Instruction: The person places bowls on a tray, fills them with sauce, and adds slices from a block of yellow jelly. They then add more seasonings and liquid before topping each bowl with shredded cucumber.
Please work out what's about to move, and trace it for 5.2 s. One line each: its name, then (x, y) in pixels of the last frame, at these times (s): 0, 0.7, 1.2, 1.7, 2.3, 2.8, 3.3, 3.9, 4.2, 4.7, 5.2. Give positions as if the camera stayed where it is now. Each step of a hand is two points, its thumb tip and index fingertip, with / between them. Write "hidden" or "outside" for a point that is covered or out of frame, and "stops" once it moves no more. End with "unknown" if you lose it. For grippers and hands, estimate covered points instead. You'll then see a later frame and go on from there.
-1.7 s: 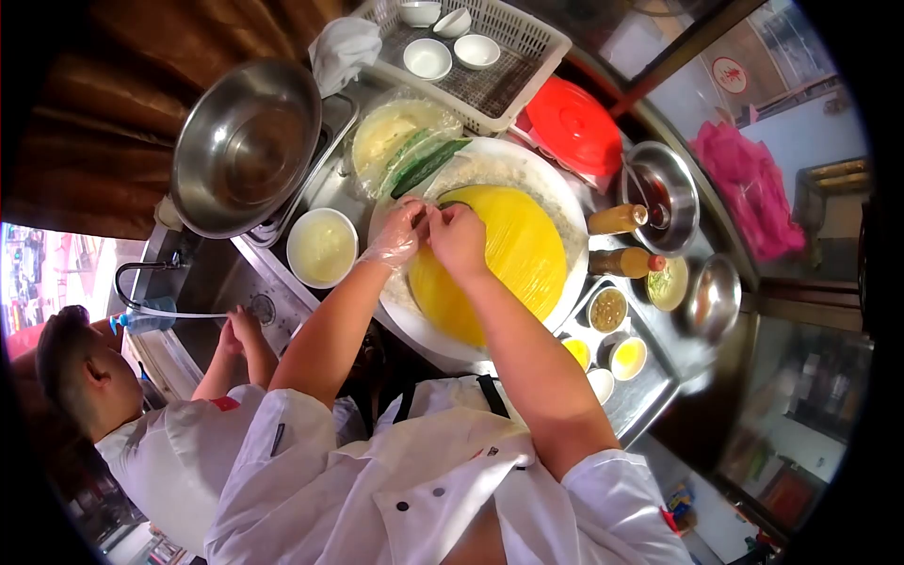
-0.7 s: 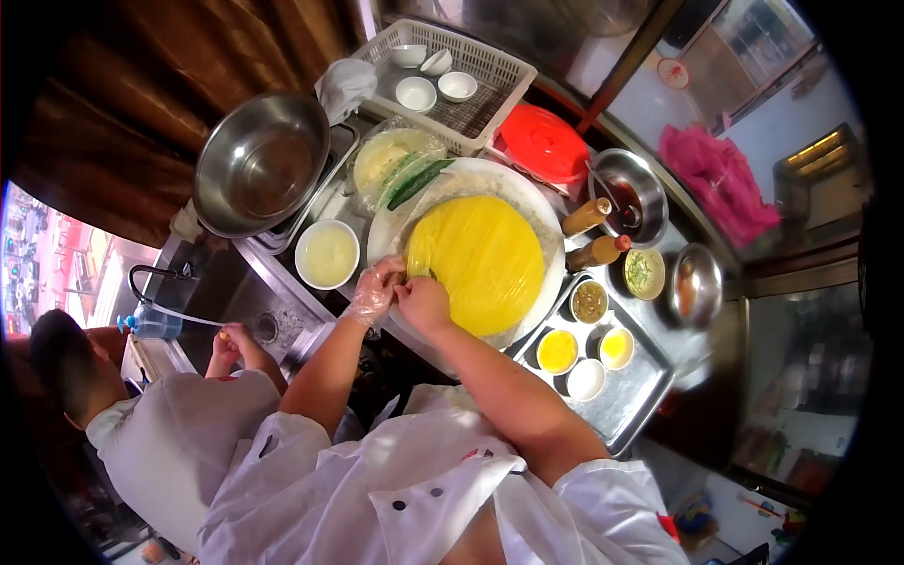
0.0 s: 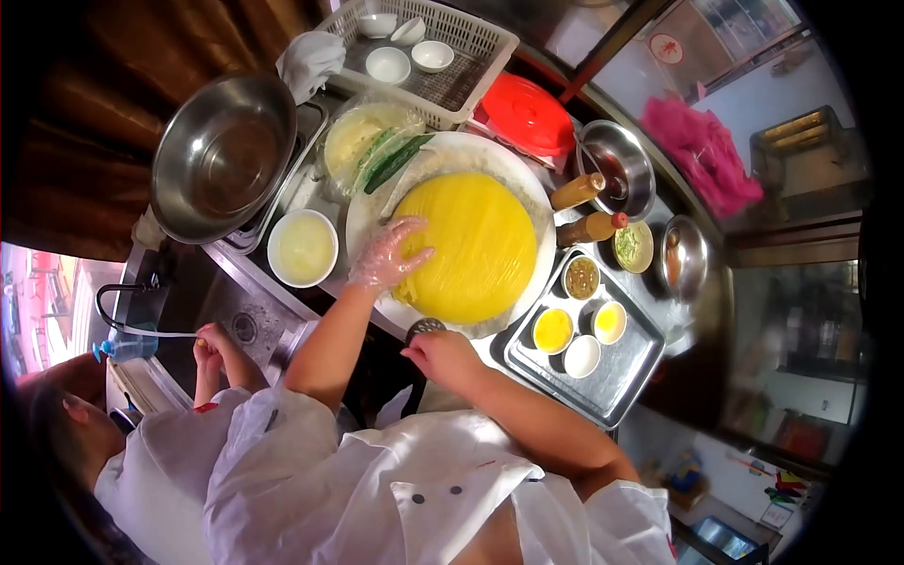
round perforated metal scraper: (425, 332) (570, 419) (618, 428) (618, 434) (606, 354) (411, 344) (309, 247) (301, 250) (321, 256) (458, 161) (451, 201)
bunch of yellow jelly strips: (408, 268) (428, 303) (633, 345) (608, 322) stops
left hand: (426, 249)/(423, 225) (432, 266)/(432, 256) (656, 321)/(655, 313) (624, 315)/(623, 311) (367, 282)/(359, 276) (317, 261)/(309, 249) (283, 237)/(282, 232) (268, 242)/(265, 241) (307, 253)/(303, 254) (432, 176)/(433, 162) (421, 206)/(427, 196)
right hand: (406, 353)/(420, 352) (573, 419)/(572, 422) (618, 432)/(613, 435) (622, 433)/(617, 434) (619, 351)/(615, 352) (416, 340)/(425, 342) (312, 260)/(315, 254) (301, 238)/(298, 245) (320, 241)/(318, 242) (449, 168)/(453, 174) (432, 203)/(438, 211)

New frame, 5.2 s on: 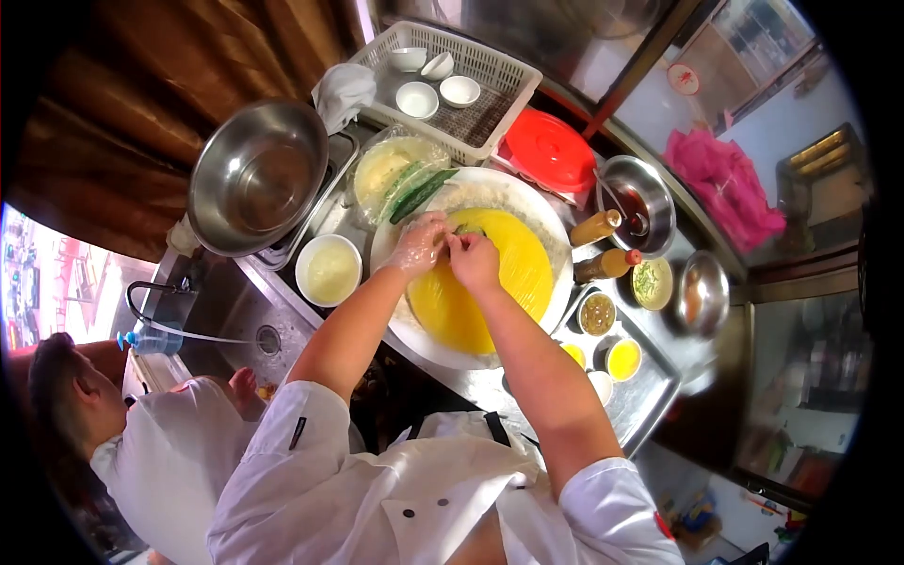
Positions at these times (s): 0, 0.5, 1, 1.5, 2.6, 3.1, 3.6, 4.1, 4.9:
round perforated metal scraper: (469, 234) (445, 278) (439, 318) (440, 351) (532, 430) (606, 450) (616, 467) stops
bunch of yellow jelly strips: hidden hidden hidden (447, 293) (433, 282) (571, 340) (643, 353) (645, 365) (659, 366)
left hand: (441, 238)/(447, 228) (423, 284)/(428, 271) (420, 317)/(421, 301) (454, 250)/(434, 217) (448, 291)/(440, 277) (589, 341)/(585, 313) (648, 361)/(647, 345) (648, 364)/(649, 361) (674, 341)/(676, 341)
right hand: (450, 236)/(456, 244) (427, 283)/(436, 292) (417, 327)/(426, 330) (432, 370)/(437, 371) (534, 442)/(533, 441) (608, 457)/(601, 459) (616, 473)/(611, 473) (626, 472)/(621, 471) (619, 473)/(613, 473)

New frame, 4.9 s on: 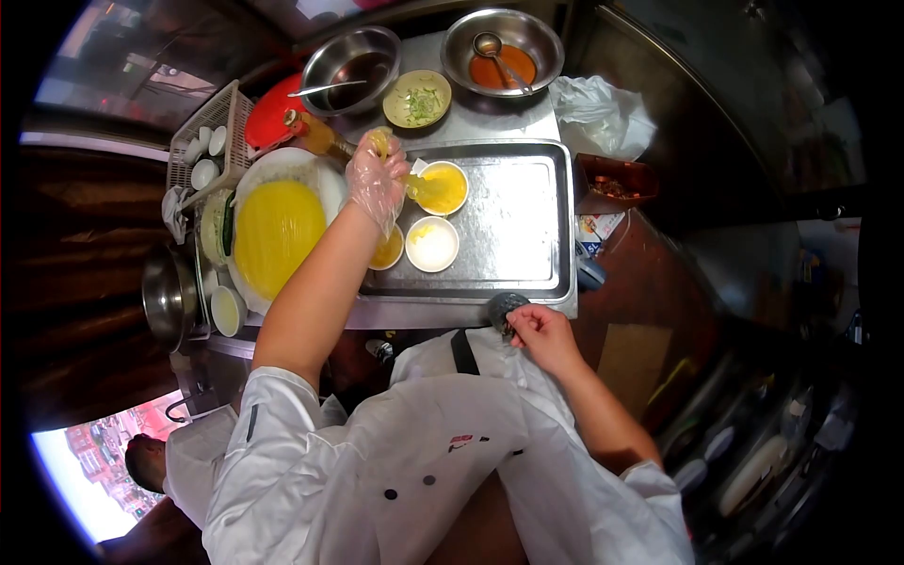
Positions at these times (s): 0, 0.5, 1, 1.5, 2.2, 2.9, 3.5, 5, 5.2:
round perforated metal scraper: (506, 312) (498, 302) (489, 298) (503, 300) (497, 305) (496, 302) (506, 312) (491, 312) (491, 313)
bunch of yellow jelly strips: (404, 172) (412, 168) (448, 184) (442, 184) (434, 176) (426, 235) (427, 183) (417, 167) (405, 161)
left hand: (386, 137)/(383, 136) (397, 128)/(398, 130) (440, 190)/(442, 171) (443, 178)/(438, 171) (437, 152)/(433, 154) (420, 225)/(416, 214) (422, 185)/(417, 175) (402, 130)/(400, 124) (386, 125)/(383, 118)
right hand: (511, 317)/(510, 321) (507, 302)/(506, 308) (497, 301)/(496, 303) (509, 303)/(508, 306) (502, 307)/(501, 308) (503, 305)/(501, 308) (514, 313)/(511, 318) (498, 316)/(497, 319) (497, 316)/(495, 319)

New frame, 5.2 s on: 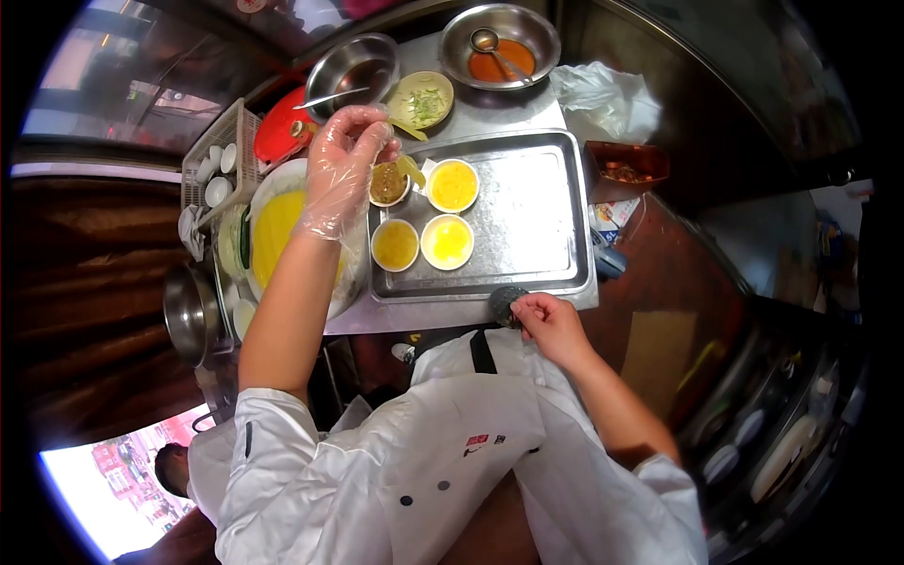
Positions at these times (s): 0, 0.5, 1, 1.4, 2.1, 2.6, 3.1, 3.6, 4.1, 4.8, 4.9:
round perforated metal scraper: (508, 305) (500, 305) (503, 306) (513, 309) (525, 304) (402, 295) (254, 320) (243, 315) (240, 324) (251, 210) (255, 214)
bunch of yellow jelly strips: (408, 158) (391, 197) (437, 233) (456, 184) (459, 183) (450, 185) stops
left hand: (385, 124)/(382, 118) (364, 179)/(361, 171) (443, 235)/(433, 227) (463, 211)/(458, 201) (453, 188)/(450, 171) (281, 273)/(283, 271) (260, 318)/(259, 315) (227, 328)/(227, 326) (213, 316)/(215, 319) (254, 220)/(254, 213) (254, 227)/(254, 220)
right hand: (515, 307)/(514, 311) (507, 306)/(506, 310) (509, 307)/(509, 311) (521, 311)/(519, 315) (531, 306)/(529, 310) (402, 296)/(410, 299) (254, 328)/(261, 324) (247, 323)/(251, 324) (237, 318)/(239, 320) (247, 215)/(255, 216) (250, 221)/(260, 223)

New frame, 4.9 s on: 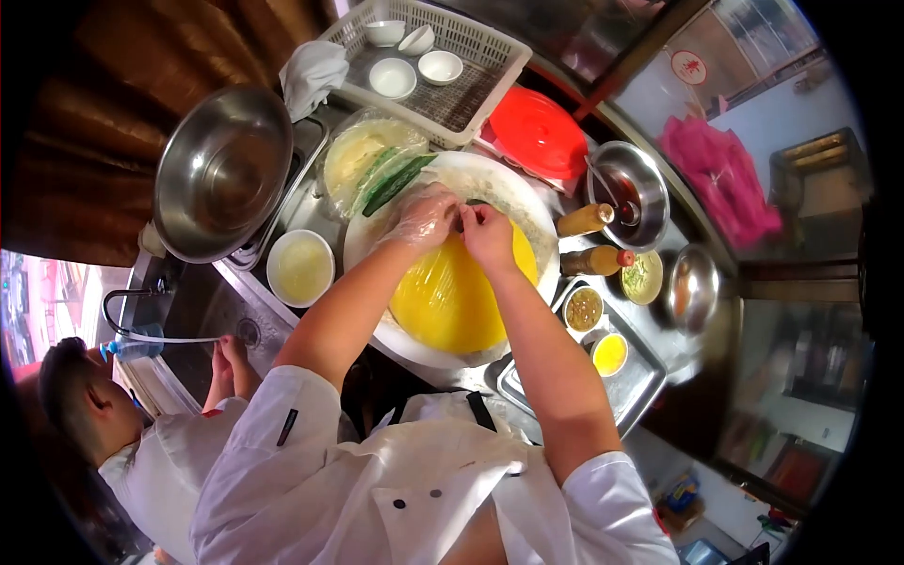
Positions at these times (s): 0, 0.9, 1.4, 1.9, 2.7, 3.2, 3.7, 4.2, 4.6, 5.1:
round perforated metal scraper: (475, 206) (436, 281) (429, 317) (431, 345) (507, 413) (561, 434) (604, 451) (616, 447) (610, 463) (620, 460)
bunch of yellow jelly strips: hidden hidden hidden (433, 268) (433, 268) (429, 279) (454, 296) (632, 411) (622, 416) (657, 448)
left hand: (451, 210)/(457, 201) (411, 285)/(418, 274) (404, 319)/(406, 308) (402, 342)/(398, 300) (471, 252)/(472, 215) (463, 299)/(462, 281) (482, 281)/(473, 257) (609, 380)/(602, 347) (586, 384)/(589, 371) (577, 387)/(593, 368)
right hand: (464, 207)/(465, 217) (422, 286)/(426, 295) (410, 327)/(418, 332) (423, 368)/(429, 369) (511, 428)/(508, 426) (564, 446)/(556, 446) (608, 457)/(602, 457) (620, 454)/(614, 453) (615, 468)/(609, 468) (624, 466)/(617, 466)

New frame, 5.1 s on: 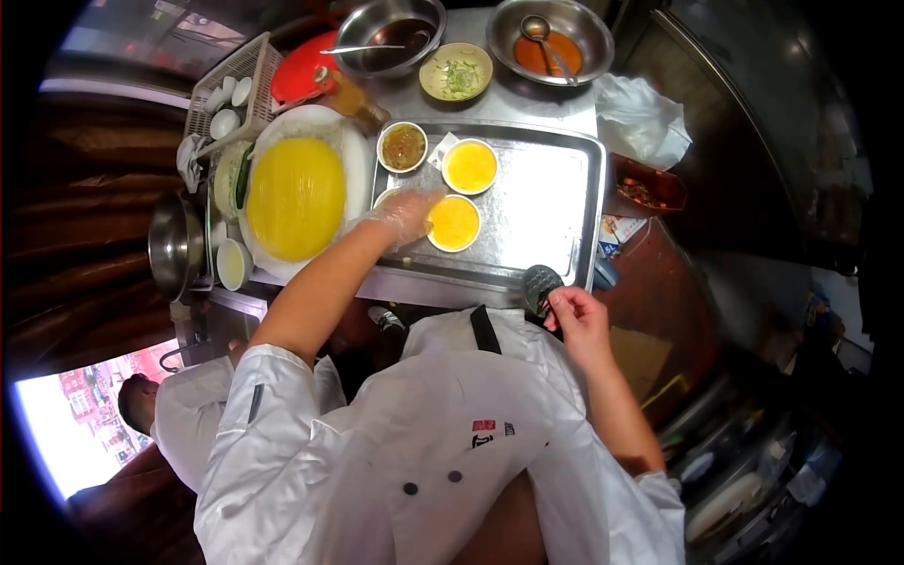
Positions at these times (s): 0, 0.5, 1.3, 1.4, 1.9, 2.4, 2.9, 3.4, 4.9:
round perforated metal scraper: (541, 288) (528, 301) (537, 316) (540, 316) (530, 311) (525, 311) (537, 314) (482, 295) (213, 240)
small white bowl: (453, 223) (453, 223) (474, 242) stops
bunch of yellow jelly strips: (453, 223) (453, 223) (474, 243) (475, 245) (474, 243) (483, 238) (472, 241) stops
left hand: (430, 222)/(441, 192) (452, 201)/(454, 196) (464, 188)/(480, 203) (463, 190)/(479, 206) (444, 225)/(448, 216) (485, 253)/(484, 239) (457, 179)/(451, 164) (368, 193)/(366, 196) (443, 87)/(446, 84)
right hand: (554, 296)/(547, 299) (540, 309)/(534, 309) (549, 320)/(543, 321) (550, 321)/(543, 322) (543, 314)/(536, 316) (544, 311)/(538, 313) (554, 316)/(547, 319) (510, 300)/(507, 304) (578, 203)/(575, 199)

